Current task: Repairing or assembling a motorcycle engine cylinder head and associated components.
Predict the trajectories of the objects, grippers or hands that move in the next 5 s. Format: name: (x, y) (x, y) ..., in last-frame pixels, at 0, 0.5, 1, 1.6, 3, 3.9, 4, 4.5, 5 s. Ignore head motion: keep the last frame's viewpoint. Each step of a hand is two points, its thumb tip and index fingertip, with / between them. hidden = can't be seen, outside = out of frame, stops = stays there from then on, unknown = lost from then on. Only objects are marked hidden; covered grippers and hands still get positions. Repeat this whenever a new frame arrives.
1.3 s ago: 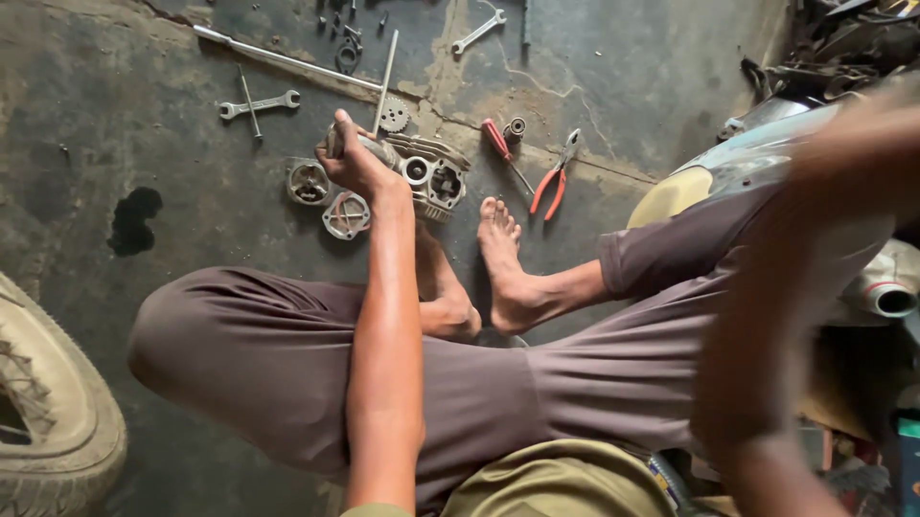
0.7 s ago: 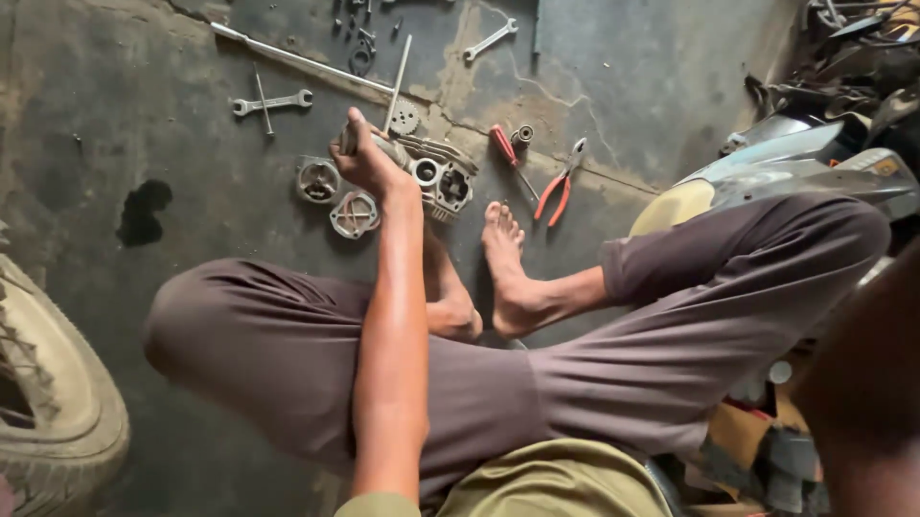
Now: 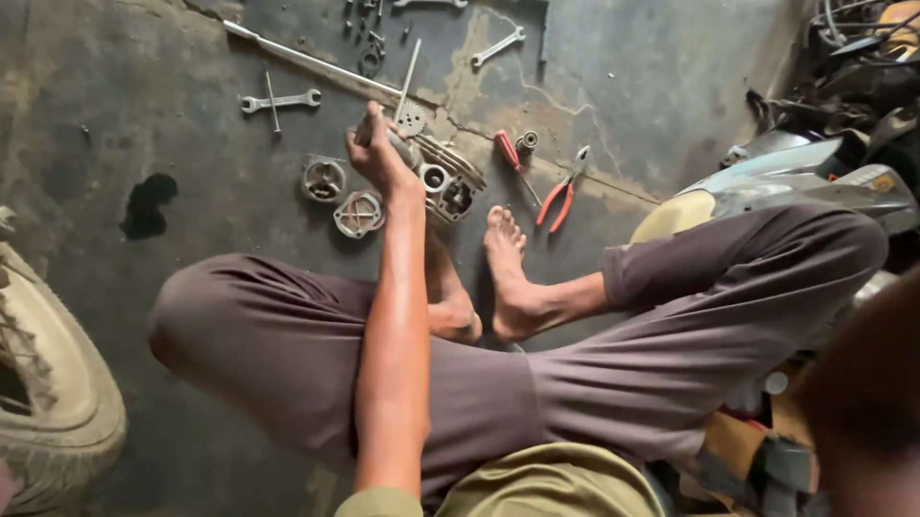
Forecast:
finned metal cylinder head with intake pipe: (438, 180) (443, 182) (432, 181) (439, 178) (438, 179) (472, 172) (475, 172) (478, 174) (486, 177)
dark cloth rag: hidden (639, 61) (486, 285) (499, 292) (532, 185) (532, 164) stops
left hand: (367, 105)/(372, 128) (372, 100)/(379, 122) (359, 111)/(371, 123) (357, 109)/(363, 123) (359, 111)/(363, 122) (450, 96)/(444, 100) (459, 96)/(449, 103) (482, 102)/(469, 105) (489, 106)/(474, 109)
right hand: (650, 155)/(651, 144) (613, 156)/(592, 150) (610, 141)/(602, 127) (547, 222)/(539, 212) (552, 211)/(560, 176) (495, 193)/(495, 185) (496, 196)/(497, 189) (509, 193)/(514, 183) (509, 191)/(523, 184)

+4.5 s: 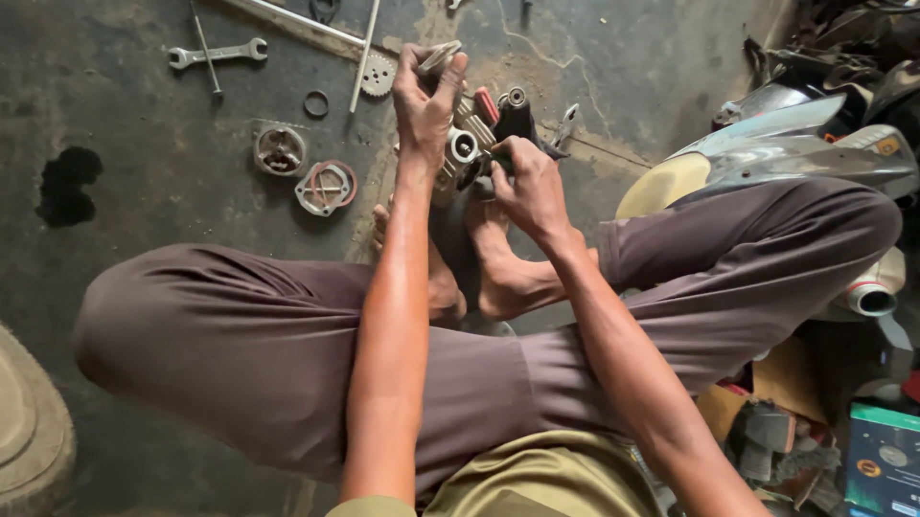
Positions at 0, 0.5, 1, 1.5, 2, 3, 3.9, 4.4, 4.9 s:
finned metal cylinder head with intake pipe: (460, 144) (468, 146) (469, 146) (468, 146) (468, 146) (458, 149) (462, 154) (448, 159) (441, 158)
left hand: (465, 58)/(449, 61) (473, 63)/(455, 66) (472, 64)/(455, 64) (470, 61)/(451, 64) (469, 59)/(452, 65) (453, 63)/(439, 67) (477, 72)/(465, 73) (540, 103)/(520, 102) (540, 108)/(520, 93)
right hand: (494, 165)/(499, 153) (492, 161)/(507, 154) (519, 157)/(528, 144) (499, 167)/(505, 160) (497, 167)/(508, 167) (482, 135)/(483, 132) (502, 156)/(502, 154) (500, 187)/(503, 186) (499, 183)/(502, 174)

